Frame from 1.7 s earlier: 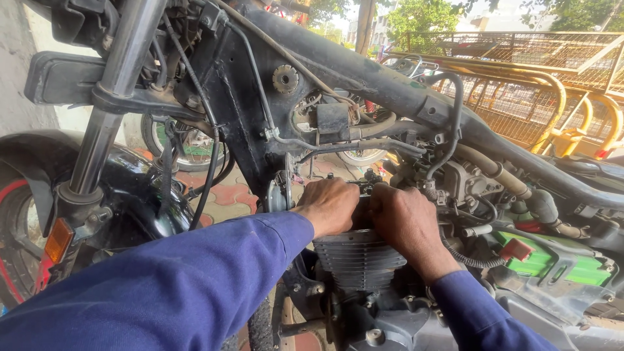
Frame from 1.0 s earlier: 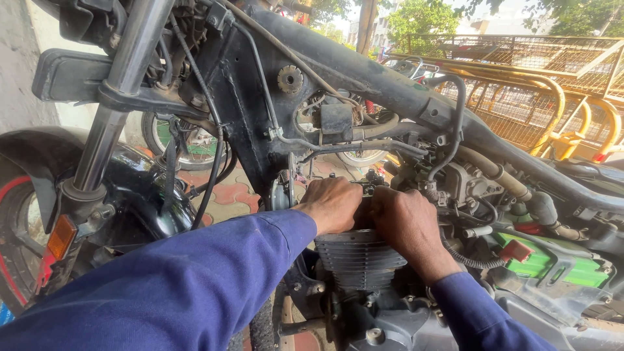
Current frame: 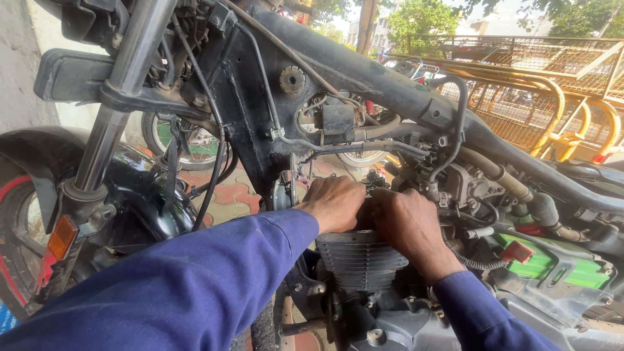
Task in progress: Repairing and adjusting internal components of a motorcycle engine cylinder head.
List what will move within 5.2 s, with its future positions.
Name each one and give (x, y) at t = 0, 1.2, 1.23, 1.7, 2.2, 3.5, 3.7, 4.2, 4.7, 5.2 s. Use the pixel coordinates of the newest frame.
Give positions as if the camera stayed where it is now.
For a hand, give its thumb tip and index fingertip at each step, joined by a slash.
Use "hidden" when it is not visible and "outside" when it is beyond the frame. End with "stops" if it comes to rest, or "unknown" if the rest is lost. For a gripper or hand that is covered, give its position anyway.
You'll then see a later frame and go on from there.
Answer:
left hand: (346, 214)/(346, 205) (336, 207)/(333, 217) (335, 207)/(333, 217) (335, 205)/(337, 209) (334, 206)/(336, 214) (338, 201)/(341, 204) (337, 201)/(342, 201) (338, 211)/(335, 210) (342, 214)/(339, 209) (343, 215)/(341, 206)
right hand: (370, 210)/(373, 206) (354, 223)/(348, 223) (353, 224)/(344, 224) (347, 223)/(367, 219) (346, 224)/(369, 219) (370, 215)/(369, 215) (366, 217)/(366, 217) (388, 213)/(378, 207) (379, 211)/(382, 195) (390, 225)/(372, 209)

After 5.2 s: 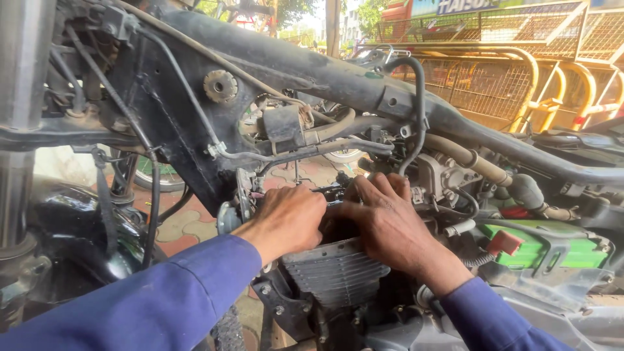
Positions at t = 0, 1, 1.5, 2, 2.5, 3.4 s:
right hand: (361, 234)/(337, 219) (343, 228)/(340, 223) stops

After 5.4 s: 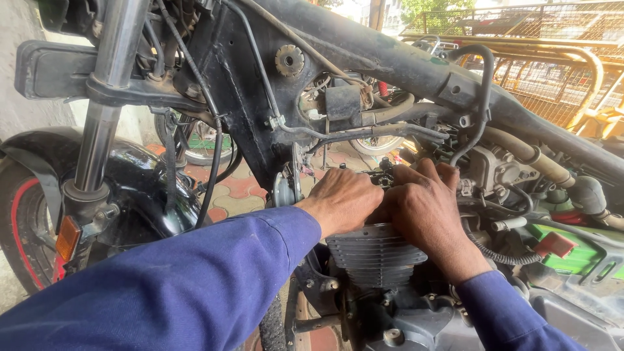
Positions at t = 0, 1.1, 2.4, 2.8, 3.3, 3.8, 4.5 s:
left hand: (355, 206)/(355, 206) (356, 205)/(353, 205) (354, 206)/(352, 207) (355, 209)/(353, 207) (354, 207)/(353, 206) (354, 209)/(353, 207) (337, 217)/(333, 210)
right hand: (384, 210)/(386, 207) (386, 211)/(384, 210) (386, 208)/(388, 207) (386, 209)/(386, 207) (387, 207)/(387, 206) (386, 208)/(385, 205) (382, 181)/(372, 157)

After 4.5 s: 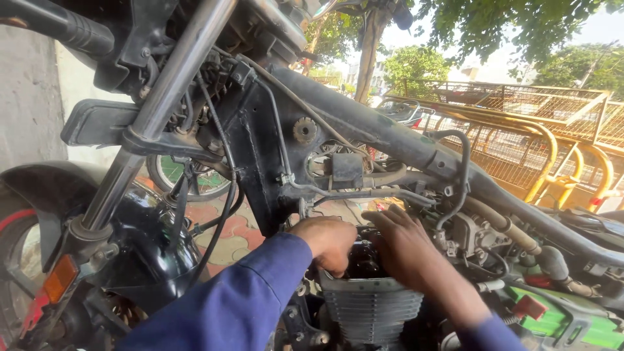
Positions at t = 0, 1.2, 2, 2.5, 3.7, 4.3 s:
right hand: (378, 240)/(369, 217) (348, 224)/(351, 221) (347, 223)/(355, 222) (349, 223)/(353, 221) (349, 224)/(355, 221) (356, 220)/(352, 216)

